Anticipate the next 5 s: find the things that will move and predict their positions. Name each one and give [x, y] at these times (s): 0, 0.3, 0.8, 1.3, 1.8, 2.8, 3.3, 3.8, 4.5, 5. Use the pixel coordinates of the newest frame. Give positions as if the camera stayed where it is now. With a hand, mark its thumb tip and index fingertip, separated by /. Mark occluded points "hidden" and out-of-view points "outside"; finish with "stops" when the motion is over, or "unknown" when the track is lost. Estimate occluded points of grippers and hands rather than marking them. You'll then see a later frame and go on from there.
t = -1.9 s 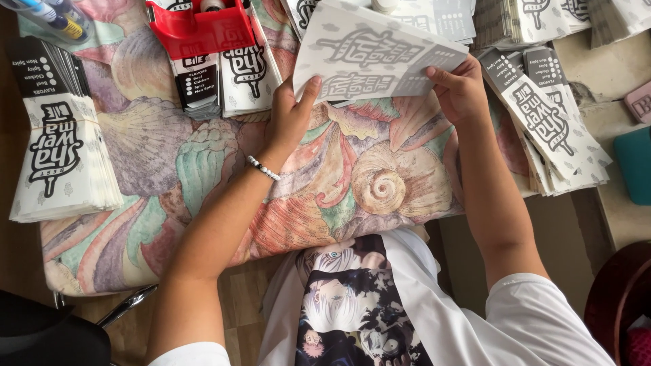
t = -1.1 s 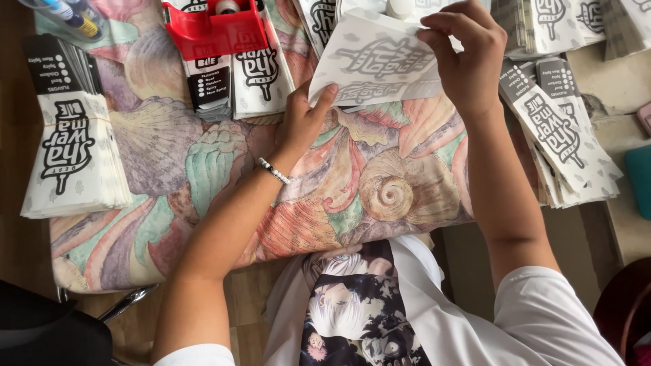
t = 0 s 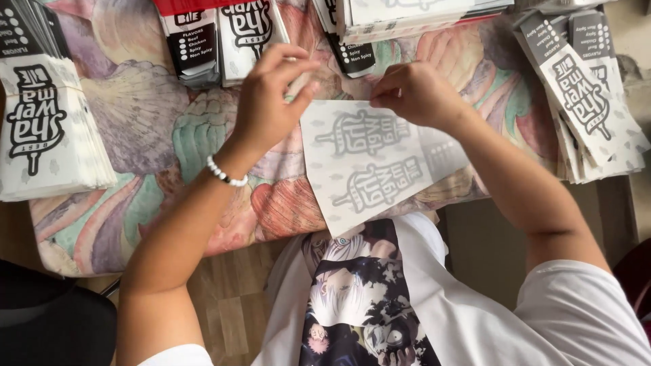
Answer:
left hand: [317, 84]/[316, 67] [328, 101]/[332, 97] [313, 94]/[311, 108] [330, 106]/[321, 110] [318, 106]/[317, 113] [332, 130]/[339, 103] [327, 128]/[341, 101] [326, 124]/[355, 108] [330, 135]/[358, 106] [345, 130]/[359, 110]
right hand: [373, 101]/[371, 101] [374, 99]/[373, 101] [388, 104]/[377, 103] [390, 108]/[357, 104] [378, 110]/[349, 107] [426, 103]/[421, 107] [450, 112]/[404, 100] [441, 115]/[385, 103] [463, 115]/[444, 107] [384, 133]/[375, 125]

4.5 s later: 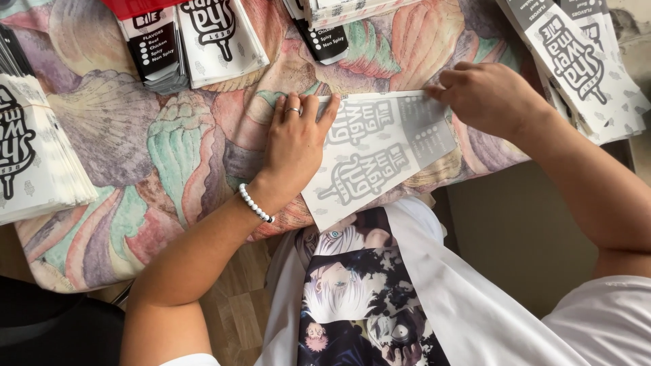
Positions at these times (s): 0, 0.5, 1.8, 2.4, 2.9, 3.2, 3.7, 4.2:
printed shawarma paper wrapper: [374, 150] [367, 155] [362, 152] [361, 153] [363, 154] [361, 151] [357, 153] [435, 97]
left hand: [310, 129]/[334, 96] [323, 123]/[335, 100] [306, 126]/[328, 108] [307, 125]/[323, 101] [310, 126]/[325, 101] [313, 118]/[320, 102] [366, 123]/[366, 95] [383, 94]/[366, 99]
right hand: [446, 94]/[426, 88] [364, 122]/[354, 114] [411, 112]/[405, 112] [426, 113]/[425, 102] [363, 114]/[358, 110] [426, 105]/[424, 106] [426, 108]/[419, 101] [475, 88]/[613, 18]

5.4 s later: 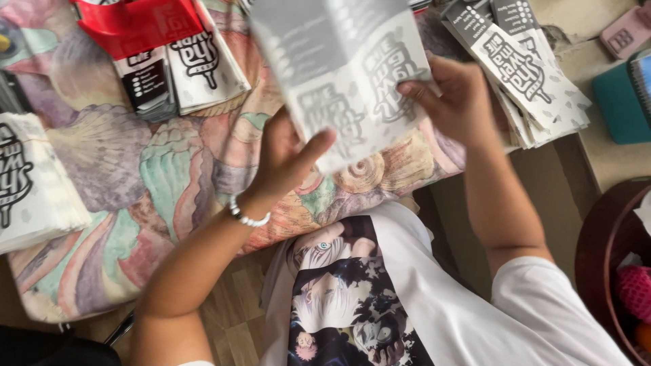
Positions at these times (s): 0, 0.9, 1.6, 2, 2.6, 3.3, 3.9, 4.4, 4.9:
printed shawarma paper wrapper: [344, 71] [362, 99] [383, 106] [383, 111] stops
left hand: [335, 134]/[331, 107] [287, 92]/[290, 85] [311, 142]/[316, 140] [312, 146]/[315, 149] [315, 151]/[316, 156] [316, 149]/[327, 148] [317, 146]/[326, 139] stops
right hand: [401, 90]/[400, 76] [372, 63]/[361, 42] [354, 159]/[348, 151] [354, 142]/[350, 141] [350, 140]/[352, 140] [369, 138]/[368, 138] [395, 132]/[387, 129] [408, 129]/[394, 129] [412, 129]/[402, 126]

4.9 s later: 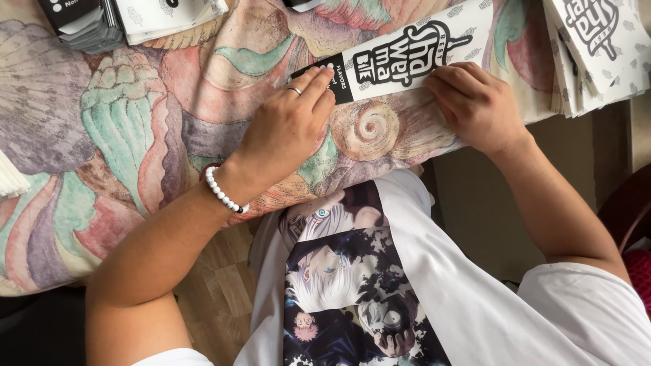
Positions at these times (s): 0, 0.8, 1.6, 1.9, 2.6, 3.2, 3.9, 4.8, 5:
left hand: [314, 104]/[325, 99] [309, 107]/[337, 98] [313, 107]/[336, 101] [317, 106]/[346, 96] [322, 106]/[346, 98] [312, 108]/[343, 97] [320, 99]/[348, 98] [322, 101]/[335, 78] [307, 99]/[309, 77]
right hand: [438, 85]/[427, 81] [389, 65]/[378, 59] [429, 8]/[405, 21] [519, 4]/[530, 10] [462, 77]/[444, 77] [452, 73]/[443, 74] [449, 13]/[416, 17] [467, 87]/[461, 89] [469, 92]/[462, 94]

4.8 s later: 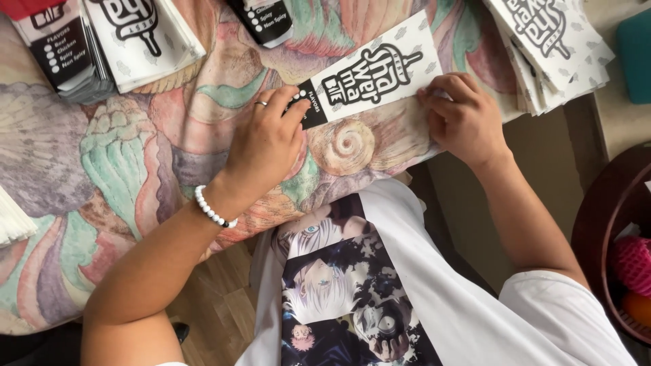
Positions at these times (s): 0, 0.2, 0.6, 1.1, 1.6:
printed shawarma paper wrapper: [364, 77] [363, 79] [362, 80] [378, 83] [337, 85]
left hand: [298, 125]/[307, 104] [284, 125]/[284, 105] [291, 97]/[275, 98] [310, 98]/[315, 98] [242, 93]/[243, 94]
right hand: [431, 99]/[426, 101] [433, 103]/[427, 106] [426, 97]/[424, 103] [407, 99]/[406, 80] [530, 13]/[514, 25]

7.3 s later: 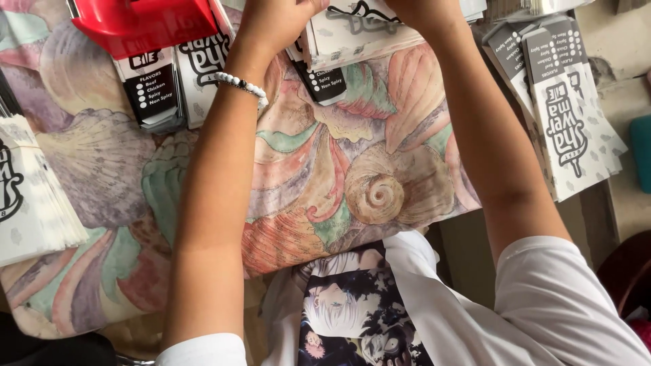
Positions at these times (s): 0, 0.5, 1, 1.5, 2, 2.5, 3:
printed shawarma paper wrapper: [361, 14] [394, 22] [439, 32] [404, 56] [387, 80] [388, 89] [382, 91]

